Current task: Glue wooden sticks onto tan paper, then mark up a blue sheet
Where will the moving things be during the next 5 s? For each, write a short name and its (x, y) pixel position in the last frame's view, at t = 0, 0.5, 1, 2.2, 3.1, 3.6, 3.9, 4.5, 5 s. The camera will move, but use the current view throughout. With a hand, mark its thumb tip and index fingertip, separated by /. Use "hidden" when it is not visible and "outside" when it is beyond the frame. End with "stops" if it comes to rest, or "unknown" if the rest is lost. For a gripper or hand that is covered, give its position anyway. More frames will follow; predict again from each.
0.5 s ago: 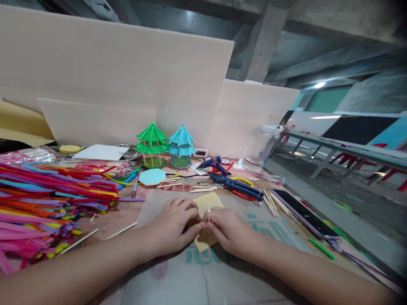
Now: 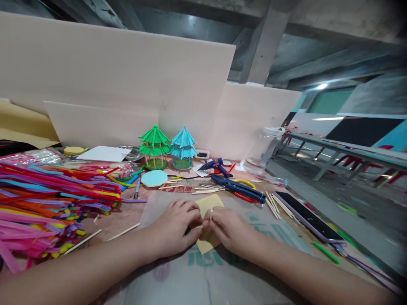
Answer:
wooden stick: (211, 217) (209, 217) (208, 223) (216, 208) (212, 227) (211, 232) stops
left hand: (202, 229)/(200, 229) (201, 229)/(201, 228) (201, 231)/(200, 229) (205, 222)/(204, 222) (196, 208)/(196, 209) (192, 203)/(198, 203) (196, 209)/(201, 213) (197, 211)/(205, 212) (194, 205)/(201, 207)
right hand: (205, 224)/(207, 234) (203, 225)/(206, 235) (204, 229)/(207, 240) (214, 204)/(215, 210) (201, 226)/(205, 235) (201, 231)/(206, 240) (202, 230)/(208, 240) (201, 234)/(208, 246) (199, 231)/(207, 242)

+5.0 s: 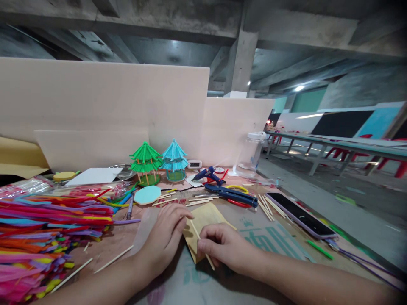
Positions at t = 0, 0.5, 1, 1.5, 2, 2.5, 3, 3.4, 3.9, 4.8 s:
wooden stick: (202, 245) (210, 223) (210, 218) (208, 223) (206, 235) (204, 235) (211, 214) (207, 220) stops
left hand: (184, 218)/(192, 220) (188, 238)/(195, 233) (193, 239)/(195, 233) (195, 244)/(195, 233) (197, 244)/(195, 236) (196, 245)/(194, 238) (196, 246)/(196, 234) (197, 233)/(199, 238) (198, 237)/(197, 243) (194, 233)/(197, 240)
right hand: (190, 245)/(200, 255) (201, 219)/(205, 230) (206, 214)/(207, 222) (199, 225)/(204, 232) (199, 244)/(202, 252) (203, 243)/(201, 249) (204, 211)/(208, 220) (203, 220)/(202, 225) stops

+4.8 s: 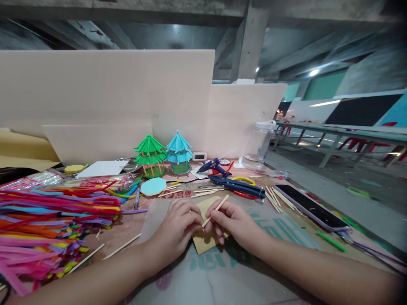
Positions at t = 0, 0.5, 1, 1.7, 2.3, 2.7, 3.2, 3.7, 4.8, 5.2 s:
left hand: (200, 223)/(203, 230) (204, 228)/(205, 231) (203, 226)/(204, 230) (202, 224)/(204, 231) (200, 222)/(206, 231) (200, 223)/(204, 232) (200, 219)/(202, 223) (194, 217)/(196, 223) (204, 224)/(202, 228) (199, 222)/(203, 229)

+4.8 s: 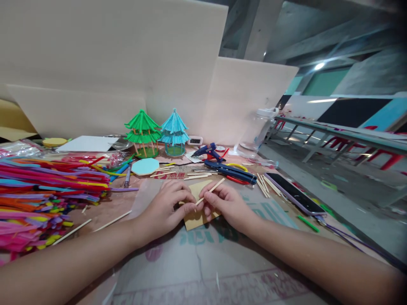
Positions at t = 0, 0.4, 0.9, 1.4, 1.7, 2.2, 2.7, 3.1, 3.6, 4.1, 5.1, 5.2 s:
wooden stick: (210, 191) (209, 192) (206, 193) (206, 202) (203, 200) (204, 201) (218, 187) (218, 218) (212, 194) (207, 193) stops
left hand: (197, 204)/(195, 208) (192, 202)/(196, 209) (193, 202)/(195, 209) (195, 211)/(198, 209) (193, 211)/(196, 210) (193, 211)/(196, 210) (193, 211)/(197, 206) (191, 212)/(195, 205) (191, 207)/(196, 205) (193, 204)/(195, 205) stops
right hand: (203, 193)/(202, 197) (206, 192)/(203, 197) (204, 194)/(203, 197) (200, 200)/(203, 210) (197, 206)/(198, 213) (199, 203)/(200, 211) (211, 185)/(213, 198) (210, 206)/(217, 222) (207, 189)/(207, 197) (205, 192)/(204, 196) (203, 196)/(203, 198) (203, 196)/(203, 197)

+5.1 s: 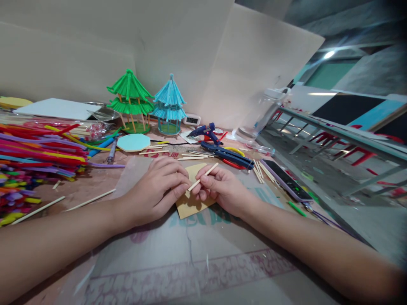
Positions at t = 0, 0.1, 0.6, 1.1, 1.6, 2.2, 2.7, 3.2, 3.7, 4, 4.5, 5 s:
wooden stick: (203, 177) (203, 177) (203, 177) (203, 178) (206, 181) (196, 192) (196, 185) (197, 180) (208, 167) (204, 173) stops
left hand: (186, 184)/(189, 192) (186, 185)/(189, 194) (188, 189)/(189, 194) (191, 192)/(192, 194) (183, 189)/(190, 189) (185, 194)/(186, 194) (185, 194)/(186, 194) (184, 195)/(186, 194) (187, 194)/(188, 189) (188, 184)/(190, 185) stops
right hand: (199, 177)/(198, 180) (200, 177)/(198, 179) (199, 177)/(198, 180) (200, 179)/(198, 180) (196, 183)/(202, 187) (191, 192)/(193, 198) (193, 190)/(193, 195) (193, 189)/(193, 195) (203, 169)/(203, 172) (203, 170)/(200, 175) (203, 175)/(199, 177) (203, 171)/(199, 176)

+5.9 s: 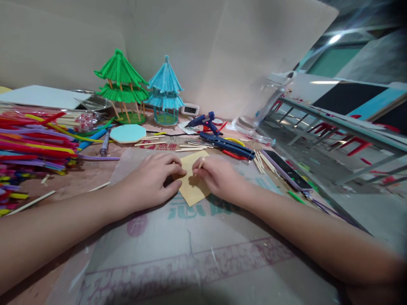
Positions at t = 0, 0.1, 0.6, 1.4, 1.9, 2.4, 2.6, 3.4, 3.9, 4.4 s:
wooden stick: (200, 167) (198, 175) (199, 173) (204, 163) (203, 170) (204, 170) (203, 171) (207, 172) (207, 171) (200, 171)
left hand: (181, 181)/(184, 179) (182, 182)/(184, 180) (181, 181)/(185, 179) (182, 179)/(183, 176) (192, 185)/(194, 187) (192, 190)/(194, 192) (193, 189)/(198, 191) (196, 195)/(198, 194) (197, 195)/(198, 194) (189, 184)/(188, 180)
right hand: (195, 173)/(193, 179) (193, 174)/(193, 181) (195, 174)/(194, 181) (203, 156)/(203, 163) (202, 158)/(199, 167) (201, 160)/(200, 169) (200, 159)/(199, 170) (201, 161)/(204, 172) (202, 160)/(201, 172) (196, 174)/(197, 180)

